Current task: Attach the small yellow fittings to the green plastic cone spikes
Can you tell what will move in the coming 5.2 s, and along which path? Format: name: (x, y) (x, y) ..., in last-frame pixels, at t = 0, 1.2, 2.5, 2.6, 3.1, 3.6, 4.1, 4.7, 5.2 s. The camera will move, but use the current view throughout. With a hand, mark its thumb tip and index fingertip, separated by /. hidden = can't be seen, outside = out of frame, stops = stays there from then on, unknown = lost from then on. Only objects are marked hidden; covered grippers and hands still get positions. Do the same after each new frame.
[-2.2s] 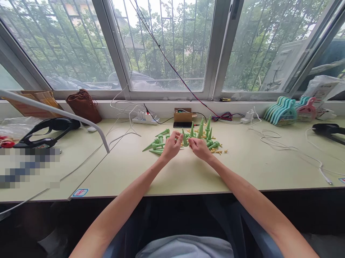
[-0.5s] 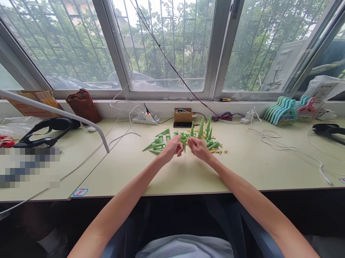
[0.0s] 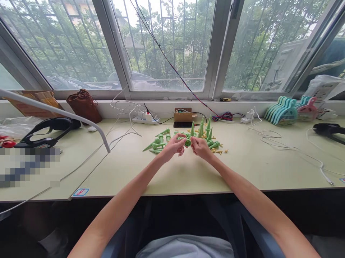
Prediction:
left hand: (188, 139)/(186, 138) (182, 133)/(181, 136) (190, 145)/(186, 136) (190, 145)/(186, 136) (185, 135)/(184, 136) (183, 134)/(183, 149) (189, 139)/(186, 148) (189, 146)/(186, 145) (188, 139)/(186, 139)

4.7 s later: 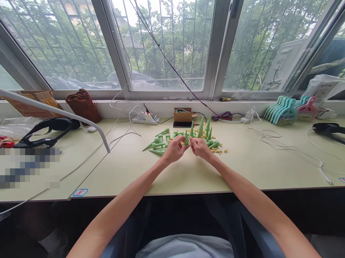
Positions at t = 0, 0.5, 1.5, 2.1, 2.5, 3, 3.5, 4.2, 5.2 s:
green plastic cone spike: (187, 139) (187, 138) (190, 147) (188, 140) (186, 139) (185, 141) (186, 137) (187, 137) (187, 143)
left hand: (189, 146)/(186, 145) (187, 139)/(185, 139) (190, 140)/(185, 148) (189, 145)/(186, 140) (186, 142)/(183, 139) (186, 135)/(183, 145) (190, 143)/(186, 145) (186, 139)/(183, 139) (191, 145)/(184, 146)

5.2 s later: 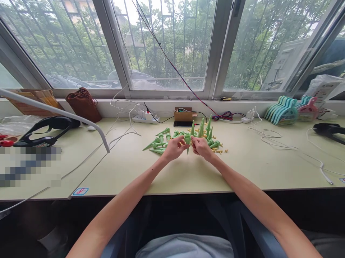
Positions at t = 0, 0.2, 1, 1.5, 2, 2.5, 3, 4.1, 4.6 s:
left hand: (191, 145)/(185, 145) (189, 144)/(186, 141) (184, 134)/(184, 148) (189, 138)/(187, 147) (191, 142)/(186, 148) (189, 144)/(186, 144) (190, 143)/(186, 139) (191, 142)/(185, 146) (188, 144)/(186, 142)

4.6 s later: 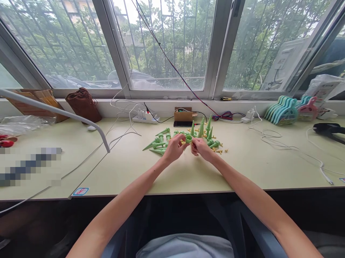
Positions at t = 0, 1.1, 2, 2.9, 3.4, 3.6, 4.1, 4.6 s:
green plastic cone spike: (189, 139) (187, 145) (189, 137) (188, 146) (189, 149) (189, 149) (188, 150) (187, 152)
right hand: (190, 136)/(196, 146) (189, 139)/(194, 147) (190, 135)/(195, 146) (189, 138)/(194, 148) (191, 136)/(195, 147) (190, 136)/(194, 147) (188, 139)/(193, 149) (186, 142)/(190, 152)

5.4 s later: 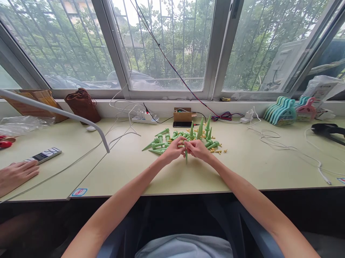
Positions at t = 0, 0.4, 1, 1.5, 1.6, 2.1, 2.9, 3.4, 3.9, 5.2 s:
left hand: (190, 147)/(188, 142) (191, 148)/(189, 142) (190, 149)/(189, 142) (186, 148)/(187, 143) (185, 148)/(187, 143) (181, 146)/(184, 141) (179, 148)/(182, 142) (180, 149)/(183, 148) (181, 150)/(184, 149) (181, 149)/(183, 152)
right hand: (184, 142)/(189, 153) (184, 143)/(190, 152) (184, 143)/(190, 151) (185, 143)/(191, 151) (185, 143)/(191, 152) (188, 145)/(192, 153) (189, 146)/(194, 153) stops

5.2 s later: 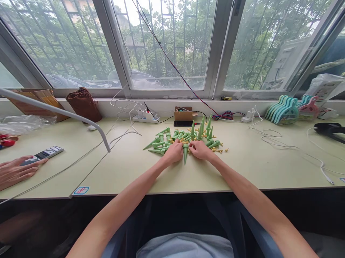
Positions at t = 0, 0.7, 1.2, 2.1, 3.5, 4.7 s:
left hand: (182, 148)/(184, 151) (187, 142)/(192, 142) (190, 142)/(193, 141) (187, 150)/(190, 144) (186, 146)/(187, 143) (187, 145)/(188, 140)
right hand: (190, 148)/(190, 150) (189, 147)/(189, 149) (190, 142)/(190, 146) (190, 145)/(195, 148) (189, 141)/(189, 145) (187, 143)/(188, 144)

